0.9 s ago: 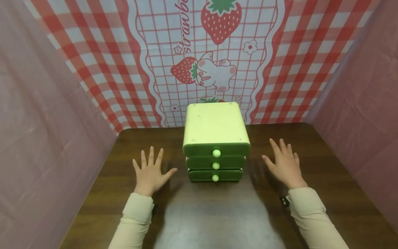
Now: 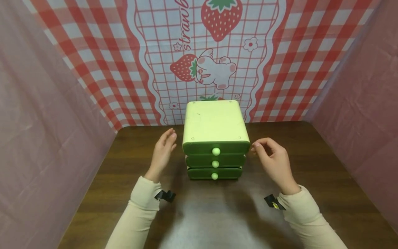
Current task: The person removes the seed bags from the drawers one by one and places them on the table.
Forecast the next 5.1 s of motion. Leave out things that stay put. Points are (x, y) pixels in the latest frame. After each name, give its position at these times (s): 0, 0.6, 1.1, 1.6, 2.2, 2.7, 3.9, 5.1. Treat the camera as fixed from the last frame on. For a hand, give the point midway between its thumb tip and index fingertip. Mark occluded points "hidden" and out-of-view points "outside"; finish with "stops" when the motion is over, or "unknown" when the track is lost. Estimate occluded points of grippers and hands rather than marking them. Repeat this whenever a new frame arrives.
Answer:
green plastic drawer with round knob: (216, 149) (216, 149) (216, 149) (216, 148) (216, 154) (218, 164) (219, 185) (220, 190)
left hand: (178, 131) (189, 127) stops
right hand: (257, 145) (226, 157) (217, 153) (216, 151) (217, 156) (218, 168) (218, 189) (225, 200)

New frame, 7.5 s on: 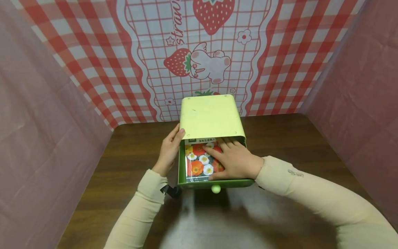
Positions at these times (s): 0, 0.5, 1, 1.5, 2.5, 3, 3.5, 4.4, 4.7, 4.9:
orange and white poppy seed packet: (205, 160) (204, 159) (204, 159) (203, 159) (202, 159) (208, 156) (212, 156) (222, 169) (227, 169) (233, 167)
right hand: (210, 162) (210, 157) (213, 152) (214, 147) (218, 158) (222, 153) (227, 152) (235, 160) (240, 158) (245, 154)

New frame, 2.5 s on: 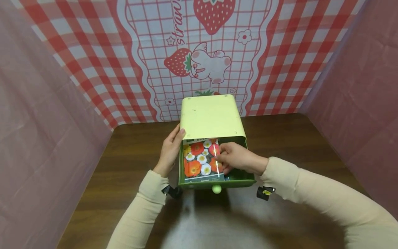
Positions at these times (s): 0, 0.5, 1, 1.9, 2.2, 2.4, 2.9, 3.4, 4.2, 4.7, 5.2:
orange and white poppy seed packet: (203, 159) (209, 156) (213, 156) (223, 170) (228, 169) (234, 167) (241, 162) (263, 119) (269, 129) (265, 139) (261, 143)
right hand: (218, 158) (222, 153) (227, 152) (236, 160) (241, 158) (246, 154) (254, 151) (279, 117) (284, 129) (280, 138) (276, 143)

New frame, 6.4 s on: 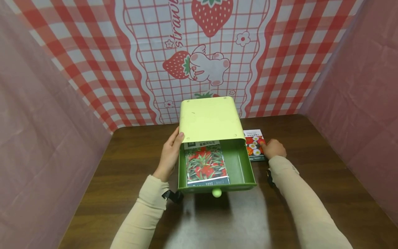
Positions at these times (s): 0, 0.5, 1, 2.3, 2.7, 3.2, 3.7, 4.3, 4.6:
right hand: (267, 146) (267, 145) (267, 120) (212, 166) (209, 167) (211, 163) (215, 159) (222, 152) (222, 155)

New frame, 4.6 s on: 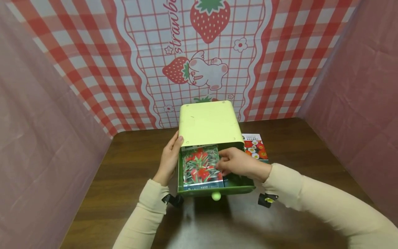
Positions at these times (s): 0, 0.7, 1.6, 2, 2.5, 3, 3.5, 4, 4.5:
red flower and green leaf seed packet: (202, 166) (206, 164) (217, 171) (222, 181) (249, 129) (276, 115) (286, 132) (280, 144) (277, 147)
right hand: (221, 158) (225, 159) (233, 164) (238, 171) (266, 131) (291, 118) (301, 133) (297, 144) (295, 146)

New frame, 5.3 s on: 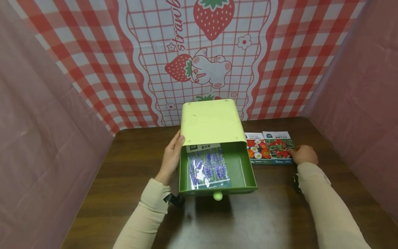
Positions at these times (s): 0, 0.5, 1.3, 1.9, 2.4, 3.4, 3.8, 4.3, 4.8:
right hand: (295, 151) (296, 141) (287, 111) (240, 134) (213, 167) (215, 168) (215, 164) (216, 157) (224, 154)

